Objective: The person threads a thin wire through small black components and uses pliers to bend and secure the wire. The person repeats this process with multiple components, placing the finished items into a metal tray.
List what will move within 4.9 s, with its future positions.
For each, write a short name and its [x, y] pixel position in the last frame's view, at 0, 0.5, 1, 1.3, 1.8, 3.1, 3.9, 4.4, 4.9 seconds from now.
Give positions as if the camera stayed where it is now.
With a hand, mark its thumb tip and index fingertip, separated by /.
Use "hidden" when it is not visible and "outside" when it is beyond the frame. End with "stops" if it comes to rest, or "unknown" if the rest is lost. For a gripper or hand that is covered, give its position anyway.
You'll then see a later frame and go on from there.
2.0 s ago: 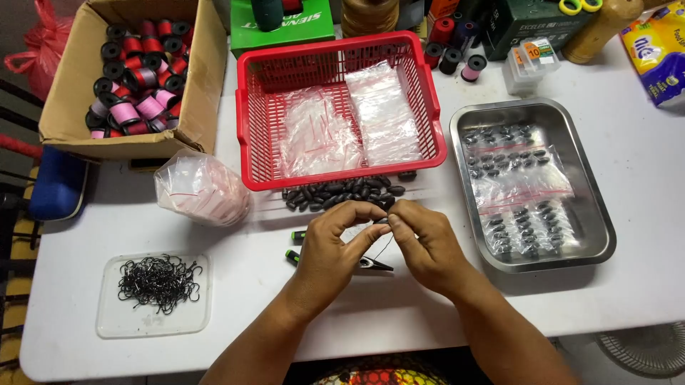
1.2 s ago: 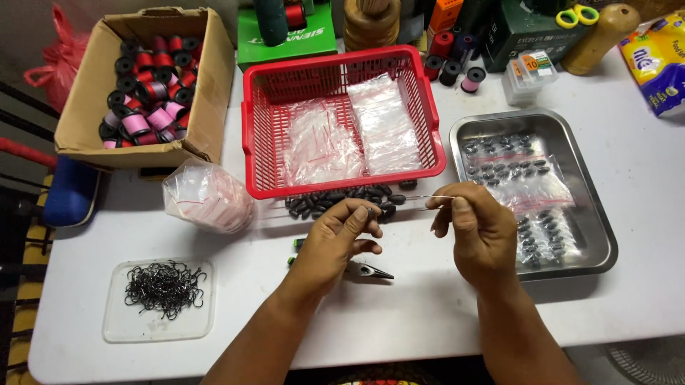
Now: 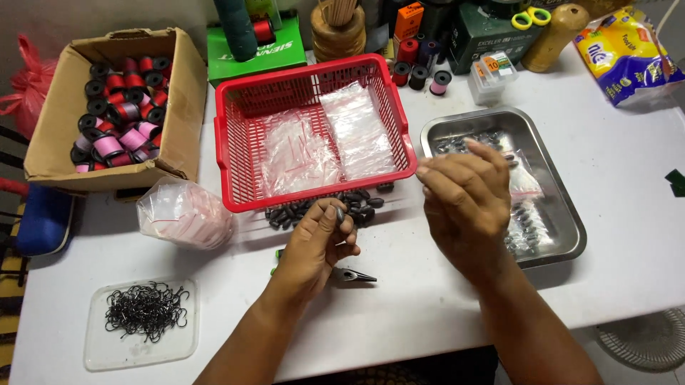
small black oval sinker: [339, 214] [345, 220] [323, 207] [331, 205] [324, 207] [343, 224] [346, 221] [351, 227] [354, 228]
thin bent wire: hidden hidden hidden hidden [476, 144] [367, 215] [357, 226] [361, 247] [364, 246]
left hand: [334, 208]/[343, 211] [337, 216]/[346, 217] [319, 204]/[325, 206] [321, 200]/[329, 196] [315, 206]/[322, 201] [340, 223]/[344, 213] [348, 223]/[352, 210] [353, 228]/[359, 217] [351, 225]/[361, 220]
right hand: [427, 183]/[418, 172] [450, 163]/[446, 154] [444, 180]/[438, 172] [422, 194]/[415, 180] [477, 142]/[469, 141] [377, 209]/[366, 207] [361, 207]/[350, 216] [363, 222]/[358, 233] [368, 219]/[364, 233]

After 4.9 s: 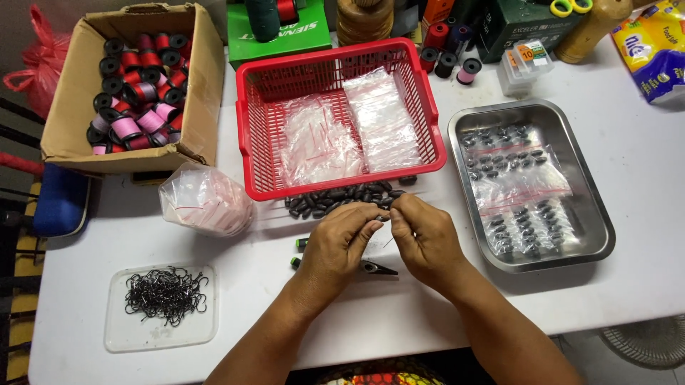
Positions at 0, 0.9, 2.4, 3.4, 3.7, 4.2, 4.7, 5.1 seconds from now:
thin bent wire: [391, 237] [394, 243] [403, 230] [444, 208] [436, 190] [425, 196] [409, 209] [404, 212]
left hand: [381, 216]/[389, 211] [380, 223]/[395, 222] [384, 230]/[388, 222] [380, 226]/[389, 223] [374, 217]/[386, 207] stops
right hand: [396, 210]/[391, 224] [396, 213]/[393, 232] [409, 211]/[403, 225] [467, 188]/[452, 211] [455, 187]/[431, 191] [436, 192]/[419, 193] [422, 203]/[405, 206] [419, 203]/[403, 205]

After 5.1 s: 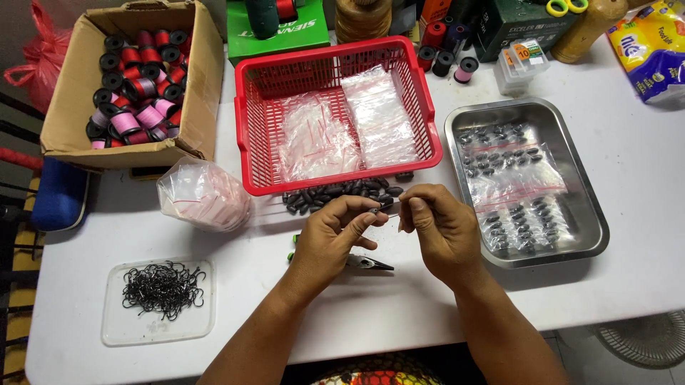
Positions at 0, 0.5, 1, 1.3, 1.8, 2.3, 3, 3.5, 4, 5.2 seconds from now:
thin bent wire: [399, 206] [397, 218] [389, 230] [388, 238] [442, 206] [403, 222] [406, 221] [390, 238] [451, 205] [399, 214]
left hand: [374, 213]/[380, 204] [380, 222]/[379, 208] [383, 225]/[382, 211] [382, 224]/[383, 211] [378, 225]/[380, 212] [379, 224]/[381, 210] [381, 226]/[384, 213] [382, 227]/[385, 216] [377, 228]/[378, 218] [378, 215]/[380, 202]
right hand: [414, 198]/[398, 200] [412, 195]/[391, 202] [392, 208]/[384, 219] [388, 211]/[384, 225] [471, 187]/[461, 208] [427, 199]/[411, 220] [427, 195]/[411, 217] [394, 210]/[390, 227] [478, 200]/[484, 208] [436, 211]/[408, 213]

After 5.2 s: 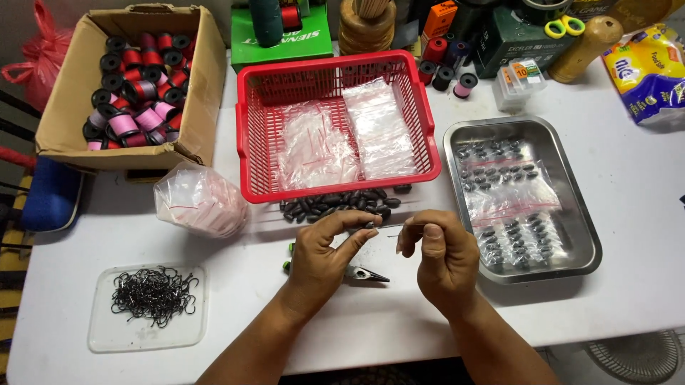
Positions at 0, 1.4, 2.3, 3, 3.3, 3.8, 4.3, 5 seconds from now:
small black oval sinker: [369, 226] [381, 234] [370, 229] [373, 228] [372, 227] [370, 225] [371, 227] [376, 232]
thin bent wire: [398, 228] [396, 250] [379, 242] [411, 229] [409, 220] [395, 224] [395, 229] [397, 234]
left hand: [377, 227]/[379, 215] [389, 237]/[393, 224] [372, 231]/[376, 221] [378, 229]/[382, 220] [378, 230]/[380, 219] [377, 229]/[376, 218] [376, 230]/[378, 219] [382, 235]/[385, 223]
right hand: [435, 226]/[406, 226] [405, 224]/[393, 241] [396, 222]/[379, 235] [439, 216]/[417, 235] [439, 206]/[417, 224] [423, 218]/[401, 234] stops

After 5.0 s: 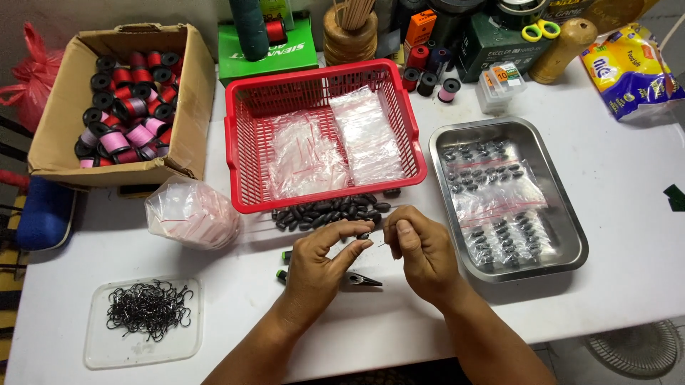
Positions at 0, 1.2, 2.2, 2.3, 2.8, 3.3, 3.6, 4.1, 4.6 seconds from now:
thin bent wire: [383, 237] [388, 240] [386, 256] [387, 256] [398, 237] [386, 236] [385, 237] [387, 235] [368, 253]
right hand: [405, 221]/[388, 241] [414, 228]/[394, 247] [388, 230]/[390, 250] [390, 231]/[390, 249] [419, 220]/[398, 233] [411, 222]/[394, 240] [410, 224]/[393, 240] [414, 220]/[396, 239] [374, 234]/[371, 253]

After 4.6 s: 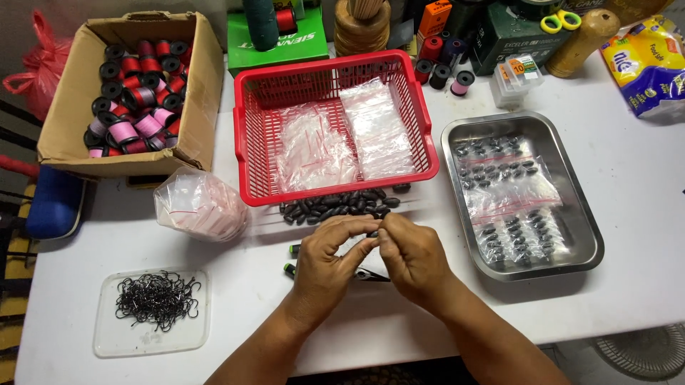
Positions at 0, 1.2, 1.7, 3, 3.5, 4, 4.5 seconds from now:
small black oval sinker: [372, 234] [370, 233] [376, 236] [357, 226] [367, 230] [364, 224] [349, 212]
thin bent wire: [378, 248] [401, 233] [380, 254] [412, 229] [408, 237] [404, 234] [431, 207]
left hand: [378, 236]/[380, 224] [378, 236]/[378, 224] [380, 239]/[382, 229] [361, 232]/[359, 218] [368, 234]/[369, 222] [366, 230]/[364, 213] [343, 208]/[353, 200]
right hand: [385, 229]/[381, 248] [430, 223]/[410, 242] [386, 232]/[384, 250] [430, 223]/[415, 235] [426, 237]/[412, 242] [425, 232]/[408, 240] [470, 205]/[443, 213]

